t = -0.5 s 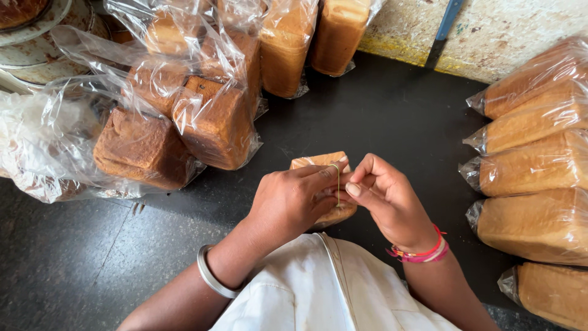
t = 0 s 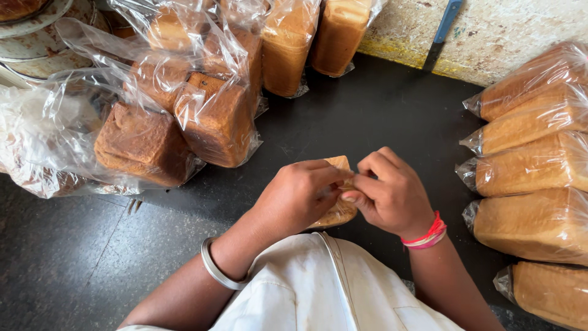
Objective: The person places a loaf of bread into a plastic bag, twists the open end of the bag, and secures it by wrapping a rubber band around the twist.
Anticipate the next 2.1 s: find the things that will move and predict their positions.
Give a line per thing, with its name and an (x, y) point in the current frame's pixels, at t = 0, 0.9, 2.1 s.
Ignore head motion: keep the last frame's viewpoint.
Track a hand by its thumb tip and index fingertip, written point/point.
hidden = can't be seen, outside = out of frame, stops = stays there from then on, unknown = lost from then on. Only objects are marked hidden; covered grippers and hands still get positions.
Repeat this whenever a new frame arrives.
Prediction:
thin green rubber band: (338, 176) (338, 171) (348, 192)
left hand: (337, 195)/(346, 175) (331, 203)/(352, 183) (324, 231)/(311, 155)
right hand: (335, 196)/(356, 186) (338, 206)/(333, 193) (369, 189)/(365, 169)

